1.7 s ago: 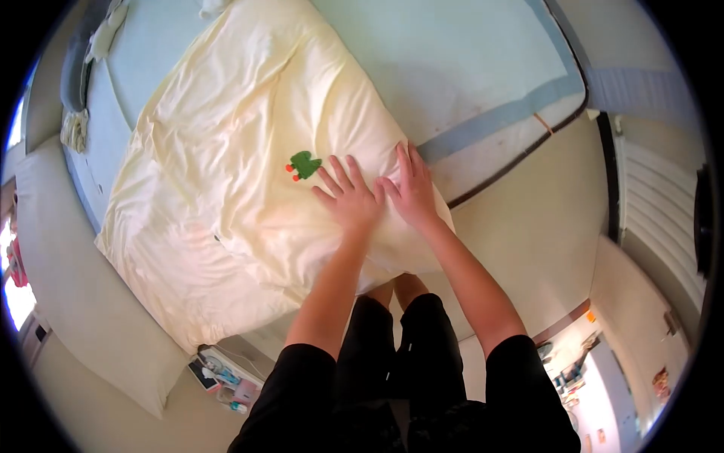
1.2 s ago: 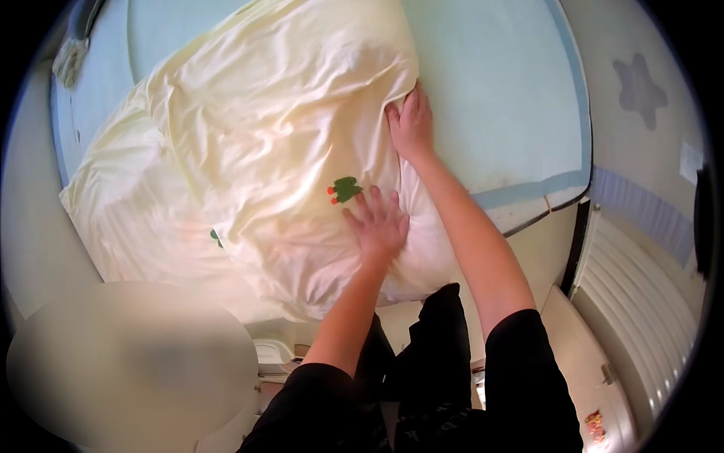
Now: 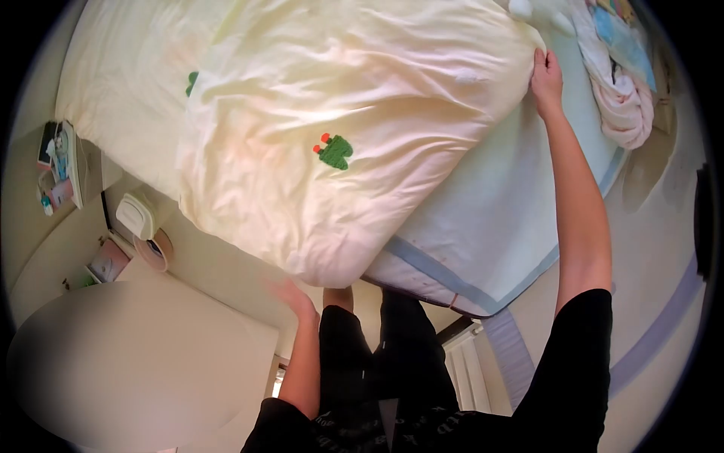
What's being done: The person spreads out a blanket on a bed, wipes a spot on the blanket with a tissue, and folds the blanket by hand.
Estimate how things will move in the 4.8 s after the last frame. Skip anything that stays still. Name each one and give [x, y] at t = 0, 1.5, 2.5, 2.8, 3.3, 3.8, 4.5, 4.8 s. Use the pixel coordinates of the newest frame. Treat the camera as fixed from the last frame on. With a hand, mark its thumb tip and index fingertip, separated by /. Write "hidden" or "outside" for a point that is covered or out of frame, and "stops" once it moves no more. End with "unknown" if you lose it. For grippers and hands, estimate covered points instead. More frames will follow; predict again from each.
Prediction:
cream blanket with green patches: [288, 113] [302, 138] [263, 124] [266, 118] [275, 116] [247, 130] [248, 129] [264, 123]
left hand: [283, 278]/[271, 278] [277, 269]/[282, 269] [177, 204]/[169, 205] [187, 172]/[188, 181] [187, 155]/[191, 169] [187, 215]/[195, 207] [202, 205]/[220, 192] [197, 210]/[203, 202]
right hand: [537, 47]/[532, 49] [514, 22]/[527, 19] [310, 16]/outside [269, 4]/outside outside [267, 126]/[262, 95] unknown

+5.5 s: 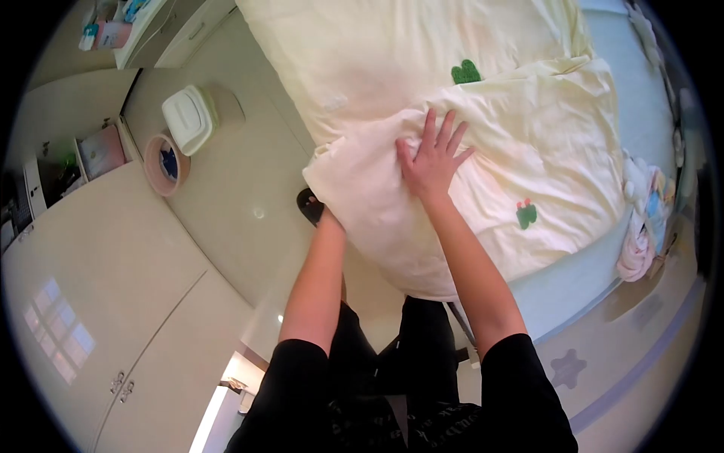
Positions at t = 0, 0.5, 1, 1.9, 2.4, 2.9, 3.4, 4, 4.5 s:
cream blanket with green patches: [441, 119] [413, 77] [395, 14] outside outside outside outside [428, 11] outside
left hand: [343, 159]/[366, 152] [282, 162]/[287, 159] [208, 16]/[207, 21] outside outside outside outside outside unknown
right hand: [401, 140]/[432, 109] [397, 109]/[425, 88] [400, 109]/[426, 87] outside outside outside outside [349, 2]/[348, 9] [356, 14]/[356, 21]

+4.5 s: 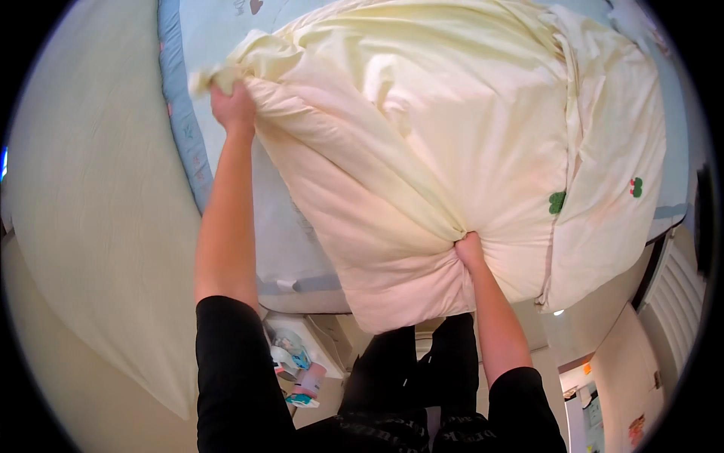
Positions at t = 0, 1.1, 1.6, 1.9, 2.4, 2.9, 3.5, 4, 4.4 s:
cream blanket with green patches: [452, 153] [471, 142] [535, 160] [546, 155] [521, 143] [530, 144] [550, 162] [550, 186] [540, 186]
left hand: [239, 80]/[220, 72] [287, 55]/[301, 27] [513, 31]/[509, 32] [522, 5]/[511, 8] outside/[500, 4] [552, 19]/outside [547, 9]/[523, 3] [546, 15]/outside [540, 152]/[542, 122]
right hand: [456, 237]/[457, 233] [457, 252]/[457, 248] [517, 280]/[519, 268] [540, 237]/[548, 222] [549, 32]/[546, 29] [558, 90]/[565, 76] [518, 278]/[530, 270] [530, 309]/[534, 307] [518, 315]/[518, 307]

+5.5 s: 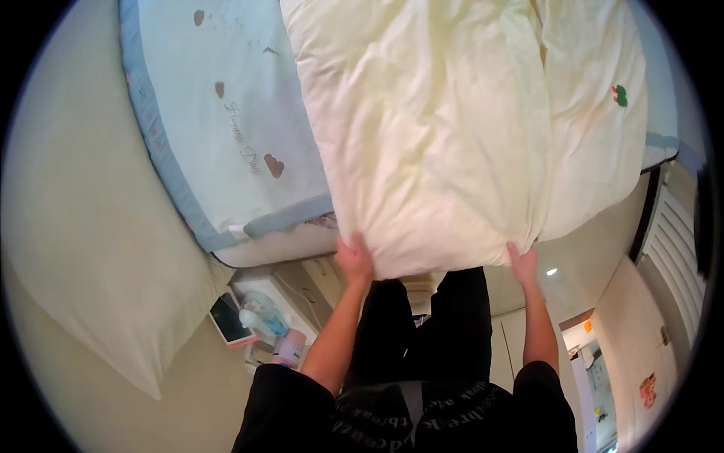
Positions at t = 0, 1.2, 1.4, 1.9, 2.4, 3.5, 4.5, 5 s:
cream blanket with green patches: [469, 125] [474, 92] [462, 79] [416, 29] [371, 2] [452, 44] [511, 117] [544, 129]
left hand: [359, 230]/[351, 231] [375, 228]/[344, 209] [370, 139]/[340, 111] [362, 137]/[331, 121] [359, 134]/[327, 113] [359, 130]/[327, 112] [523, 152]/[537, 123] [554, 112]/[547, 76]
right hand: [509, 245]/[514, 240] [425, 126]/[427, 90] [360, 123]/[346, 91] [303, 25]/outside outside [433, 155]/[448, 122] [573, 224]/[558, 217] [544, 212]/[527, 211]

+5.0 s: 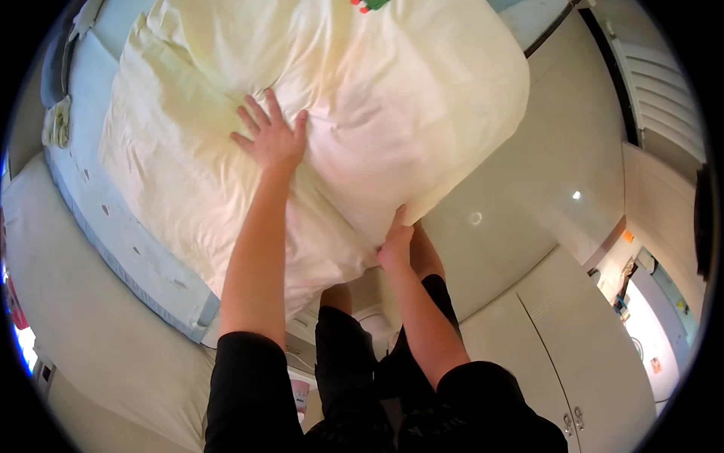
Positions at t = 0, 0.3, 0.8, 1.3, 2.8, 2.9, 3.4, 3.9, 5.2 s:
cream blanket with green patches: [317, 130] [332, 113] [325, 118] [305, 138] [308, 141] [308, 137] [320, 123] [219, 130] [243, 76]
left hand: [303, 110]/[265, 89] [301, 116]/[268, 97] [397, 236]/[356, 237] [399, 233]/[373, 224] [417, 229]/[409, 223] [421, 201]/[411, 189] [419, 181]/[405, 168] [397, 174]/[411, 175] [458, 216]/[433, 178]
right hand: [401, 204]/[393, 209] [411, 209]/[411, 199] [511, 99]/[522, 100] [524, 108]/[505, 101] [525, 102]/[533, 78] [516, 97]/[516, 73] [540, 126]/[537, 103] [406, 242]/[387, 179] outside

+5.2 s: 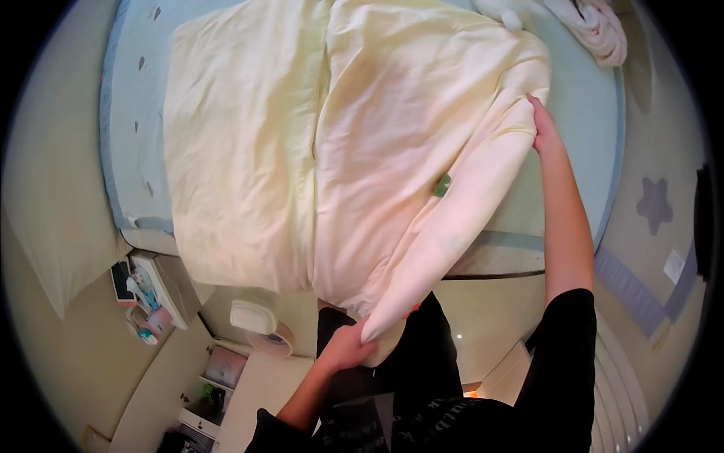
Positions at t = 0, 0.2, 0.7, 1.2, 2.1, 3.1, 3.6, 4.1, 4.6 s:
cream blanket with green patches: [345, 159] [335, 168] [183, 225] [155, 205] [219, 178] [246, 169] [310, 186] [315, 175] [381, 183]
left hand: [373, 344]/[377, 318] [355, 353]/[361, 328] [231, 386]/[240, 371] [179, 300]/[185, 289] [185, 260]/[182, 254] [185, 223]/[187, 220] [215, 209]/[209, 200] [219, 224]/[212, 212] [266, 139]/[253, 114]
right hand: [525, 90]/[514, 94] [537, 86]/[524, 84] outside [95, 88]/[108, 70] [282, 176]/[317, 159] [327, 192]/[330, 181] [379, 279]/[392, 267] [417, 140]/[431, 112] [517, 239]/[527, 228]

